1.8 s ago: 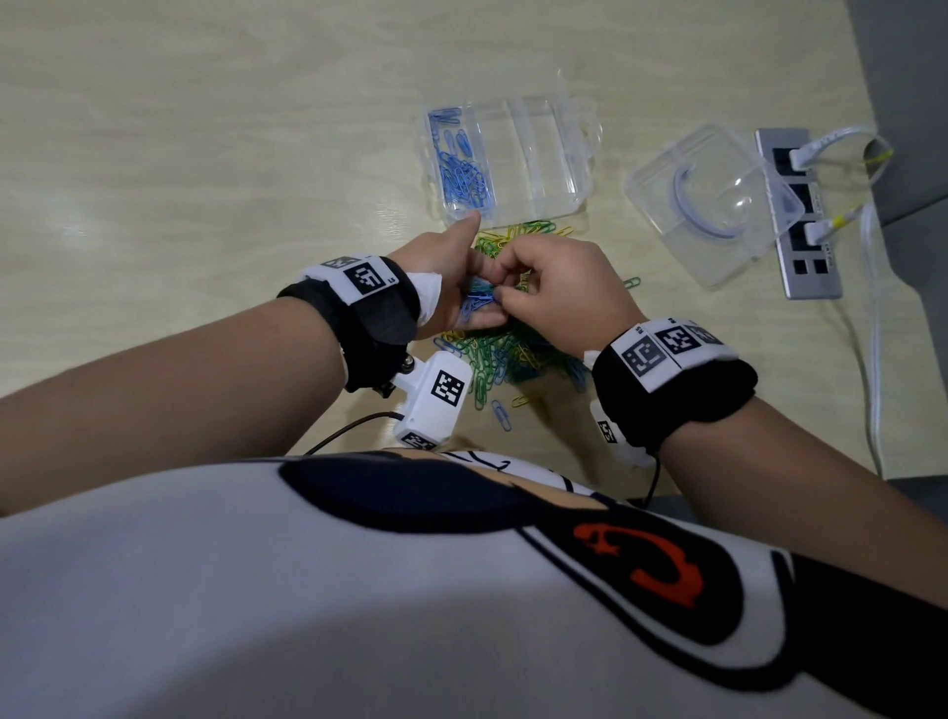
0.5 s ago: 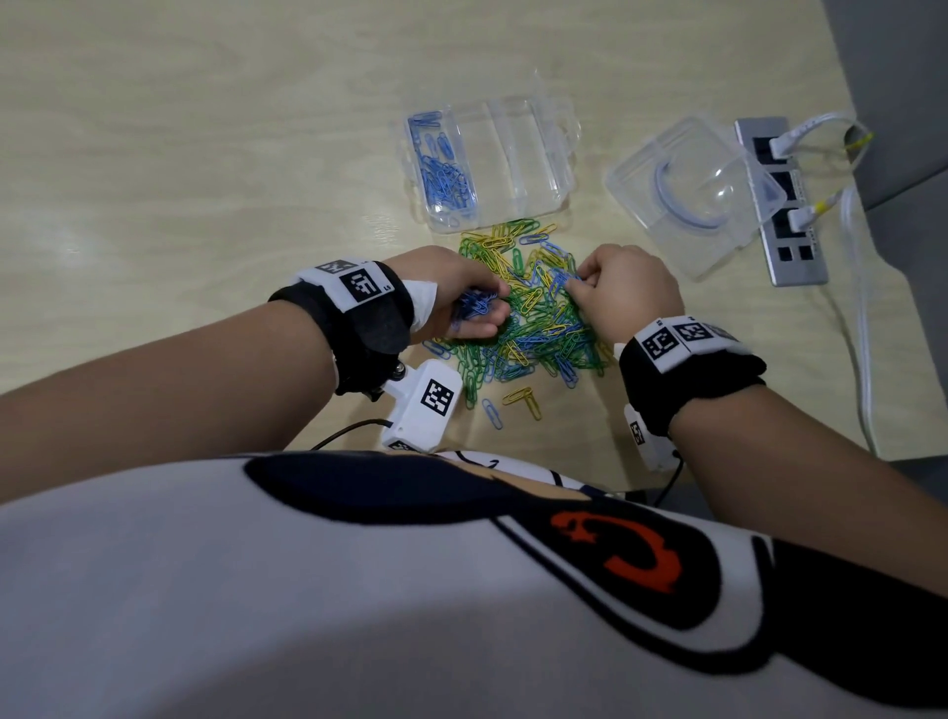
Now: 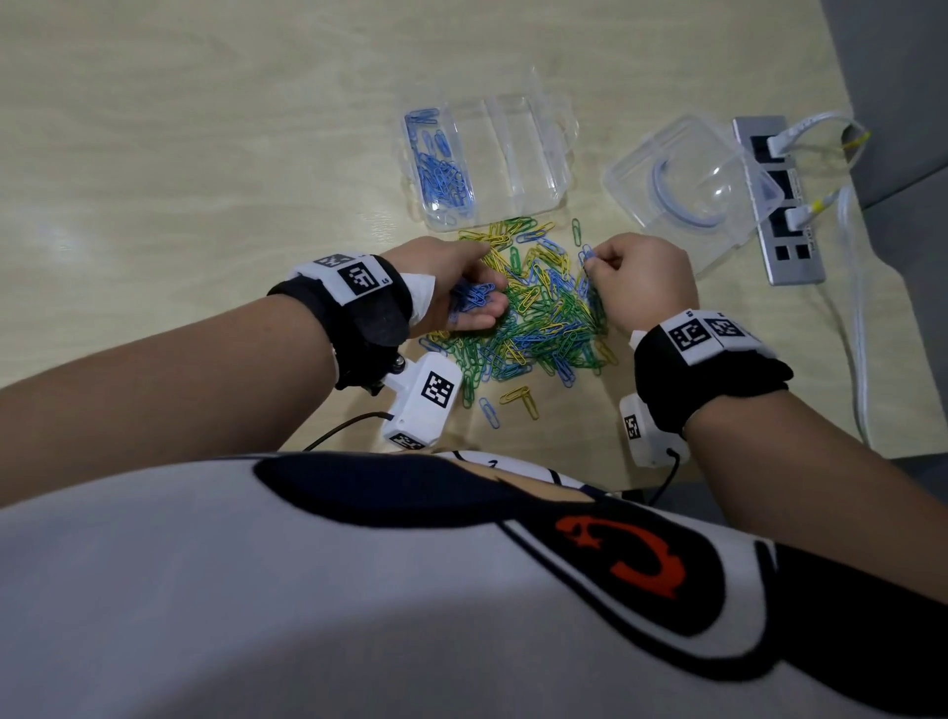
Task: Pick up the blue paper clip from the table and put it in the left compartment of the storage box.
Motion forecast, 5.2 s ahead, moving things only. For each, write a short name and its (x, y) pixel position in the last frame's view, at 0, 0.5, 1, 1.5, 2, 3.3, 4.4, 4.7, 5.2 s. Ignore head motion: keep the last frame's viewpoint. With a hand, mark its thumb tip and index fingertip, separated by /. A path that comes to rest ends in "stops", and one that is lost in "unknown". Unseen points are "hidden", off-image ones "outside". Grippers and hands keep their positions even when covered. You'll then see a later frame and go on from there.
left hand: (487, 243)/(504, 282) (485, 237)/(505, 281) (492, 229)/(514, 284) (480, 233)/(505, 287) (475, 231)/(502, 283) (468, 223)/(502, 282) (464, 225)/(494, 283) stops
right hand: (590, 255)/(588, 258) (588, 247)/(581, 256) (510, 266)/(507, 267) (566, 275)/(568, 275) (561, 286)/(567, 288) (579, 266)/(579, 265) (561, 245)/(557, 241) (560, 252)/(564, 252) (491, 245)/(487, 250)

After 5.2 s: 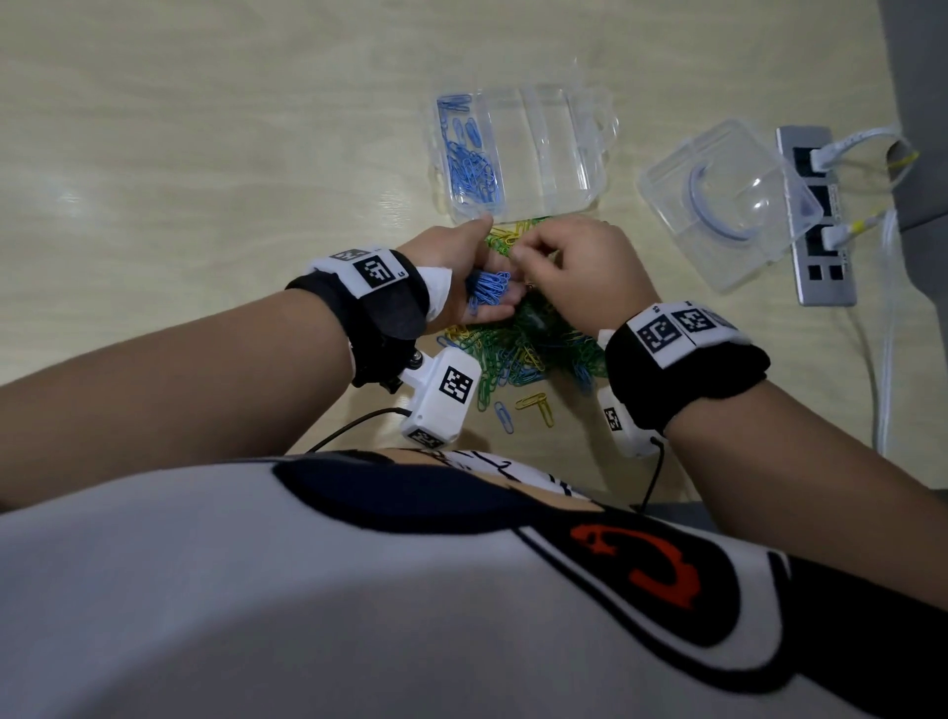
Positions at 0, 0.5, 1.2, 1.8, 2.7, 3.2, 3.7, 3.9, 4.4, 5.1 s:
bunch of blue paper clips: (487, 288) (478, 289) (496, 294) (491, 295) (507, 301) (500, 301) (505, 301) (506, 303) (503, 305) (511, 307)
blue paper clip: hidden hidden hidden hidden (615, 296) (600, 291) (546, 285) hidden hidden hidden
left hand: (489, 217)/(520, 271) (481, 219)/(512, 277) (500, 222)/(531, 282) (499, 222)/(527, 282) (516, 228)/(541, 289) (513, 229)/(537, 290) (515, 227)/(537, 289) (518, 227)/(539, 281) (515, 230)/(541, 292) (522, 234)/(546, 296)
right hand: (520, 246)/(515, 250) (584, 258)/(589, 251) (650, 255)/(636, 243) (610, 268)/(613, 266) (617, 297)/(625, 294) (601, 279)/(609, 296) (552, 273)/(559, 298) (545, 261)/(536, 270) (638, 309)/(634, 309) (573, 295)/(579, 294)

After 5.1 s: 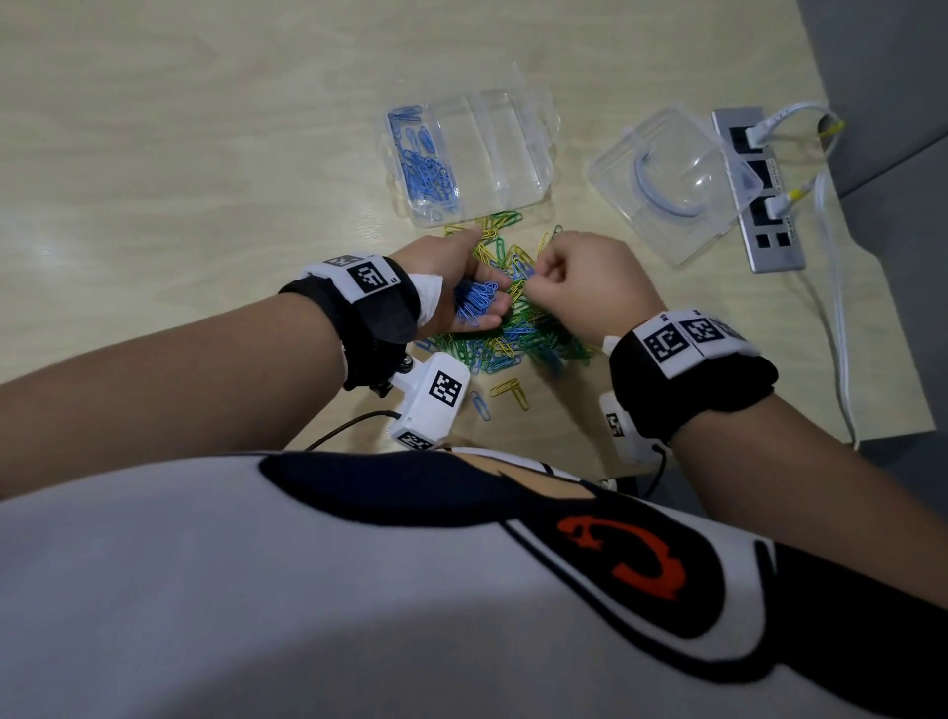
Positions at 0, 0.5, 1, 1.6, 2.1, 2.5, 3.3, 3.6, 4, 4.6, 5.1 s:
bunch of blue paper clips: (476, 298) (466, 300) (464, 300) (466, 294) (454, 293) (453, 298) (462, 293) (451, 290) (455, 294) (467, 297) (464, 301)
left hand: (478, 227)/(507, 284) (471, 226)/(499, 282) (468, 225)/(495, 282) (469, 224)/(490, 274) (454, 228)/(483, 278) (455, 229)/(483, 281) (455, 228)/(477, 263) (459, 242)/(476, 274) (467, 264)/(479, 276) (470, 253)/(486, 279) (478, 269)/(488, 283)
right hand: (531, 280)/(537, 279) (562, 278)/(567, 281) (557, 275)/(562, 281) (494, 260)/(495, 255) (556, 264)/(549, 269) (540, 256)/(539, 268) (488, 251)/(486, 252) (535, 269)/(524, 258) (527, 260)/(524, 254) (497, 267)/(491, 268) (539, 320)/(528, 297)

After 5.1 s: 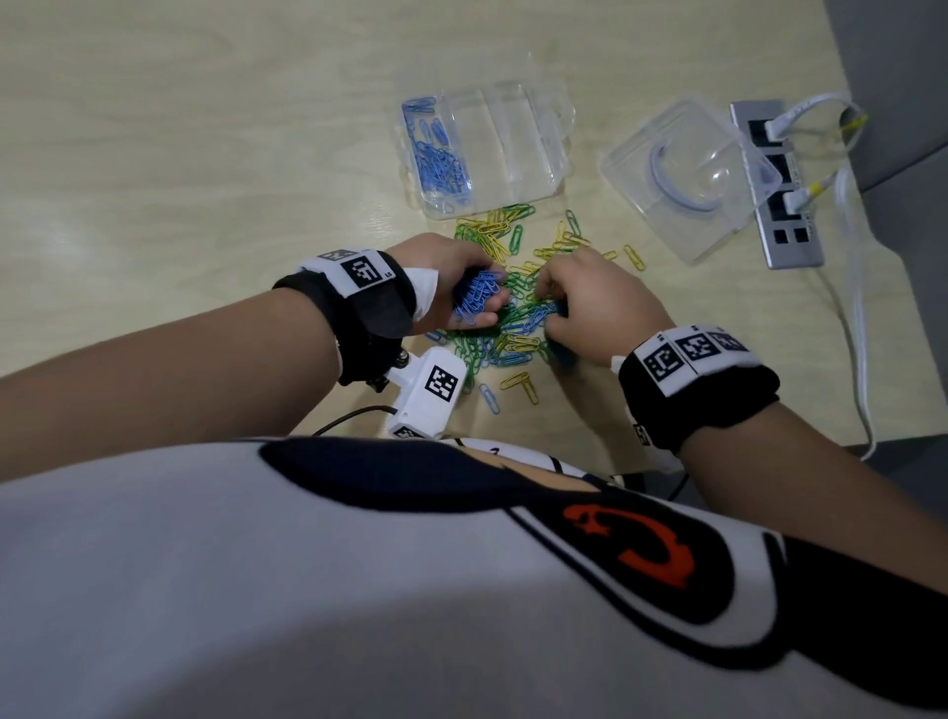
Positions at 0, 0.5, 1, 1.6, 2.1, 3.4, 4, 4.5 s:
bunch of blue paper clips: (476, 293) (471, 292) (477, 295) (454, 289) (457, 290) (474, 293) stops
left hand: (490, 262)/(500, 276) (480, 259)/(495, 275) (483, 242)/(477, 236) (469, 247)/(476, 268) (464, 243)/(484, 275) (485, 240)/(504, 280) stops
right hand: (551, 314)/(539, 290) (537, 280)/(539, 273) (494, 278)/(484, 257) (521, 293)/(512, 286) (520, 276)/(518, 275) (570, 314)/(581, 314) (574, 289)/(582, 296) (566, 304)/(562, 294)

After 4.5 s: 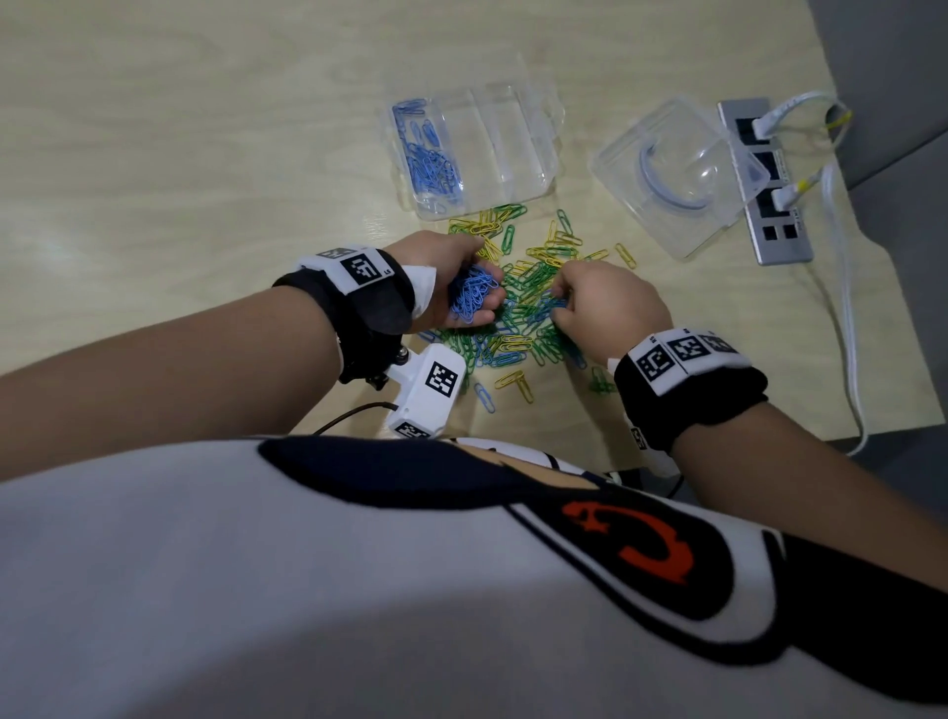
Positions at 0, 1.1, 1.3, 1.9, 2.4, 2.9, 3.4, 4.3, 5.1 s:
bunch of blue paper clips: (472, 292) (477, 291) (473, 288) (466, 292) (466, 292) (476, 297) (476, 293) (472, 294) (396, 149)
left hand: (481, 239)/(500, 278) (488, 235)/(502, 273) (483, 236)/(500, 272) (476, 239)/(493, 272) (477, 239)/(494, 274) (486, 246)/(504, 282) (490, 241)/(505, 277) (481, 241)/(498, 275) (376, 109)/(408, 134)
right hand: (559, 303)/(555, 293) (535, 242)/(524, 240) (567, 313)/(557, 320) (566, 314)/(565, 318) (576, 288)/(566, 286) (541, 285)/(540, 288) (581, 375)/(609, 370) (570, 298)/(572, 298) (487, 232)/(490, 178)

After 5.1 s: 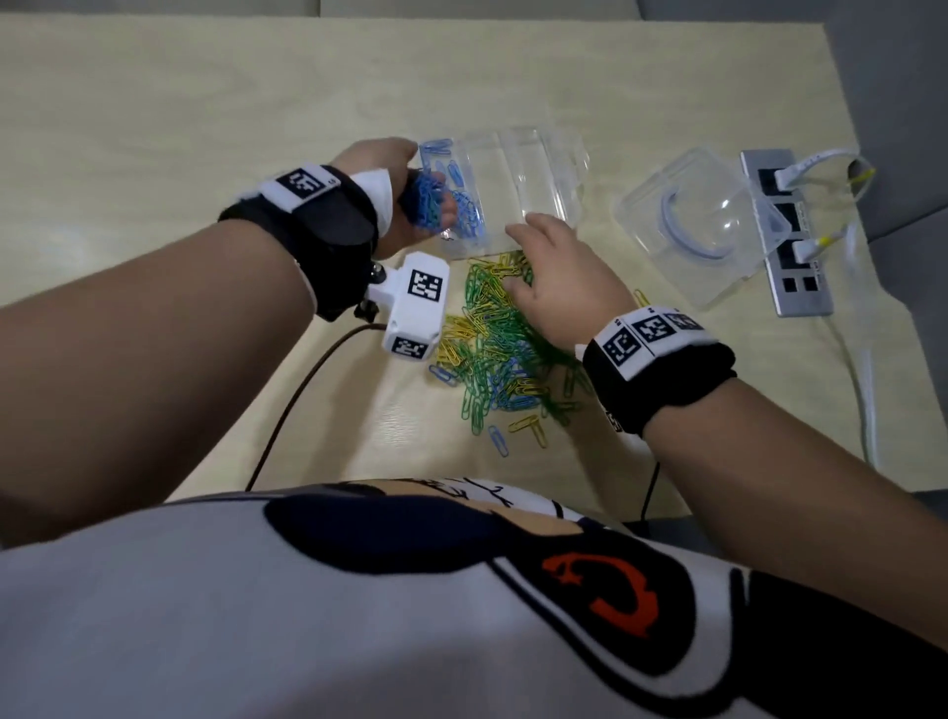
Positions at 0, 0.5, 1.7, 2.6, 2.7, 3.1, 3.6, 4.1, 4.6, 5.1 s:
bunch of blue paper clips: (425, 200) (448, 191) stops
left hand: (405, 155)/(436, 182) (435, 120)/(439, 168) (447, 237)/(438, 240) (431, 232)/(430, 220) (427, 231)/(427, 210) (438, 244)/(432, 218) (438, 241)/(432, 211) (440, 237)/(432, 214) (442, 242)/(428, 220) (422, 219)/(428, 217)
right hand: (508, 276)/(513, 222) (550, 273)/(548, 235) (459, 299)/(457, 215) (456, 283)/(457, 286) (448, 267)/(457, 275) (454, 210)/(482, 200) (469, 205)/(482, 204) (475, 208)/(486, 212) (486, 177)/(480, 190) (507, 276)/(505, 291)

